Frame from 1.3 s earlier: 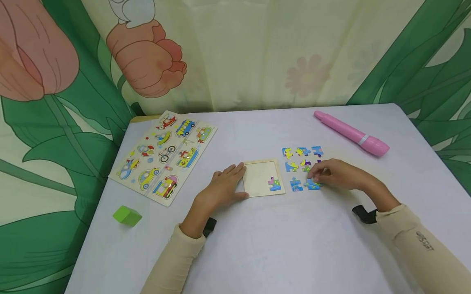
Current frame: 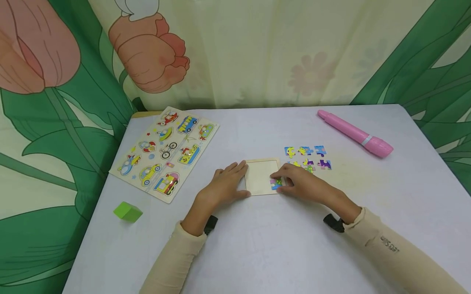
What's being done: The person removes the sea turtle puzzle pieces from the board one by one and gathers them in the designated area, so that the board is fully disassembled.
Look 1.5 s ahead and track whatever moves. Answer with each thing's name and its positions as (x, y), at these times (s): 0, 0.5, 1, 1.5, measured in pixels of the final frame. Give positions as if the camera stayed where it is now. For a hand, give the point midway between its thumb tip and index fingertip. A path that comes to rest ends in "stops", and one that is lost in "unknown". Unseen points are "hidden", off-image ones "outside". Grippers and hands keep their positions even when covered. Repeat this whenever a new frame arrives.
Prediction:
blue and pink jigsaw piece: (276, 183) (276, 182) (277, 183) (317, 178)
right hand: (277, 185) (278, 185) (281, 181) (321, 172)

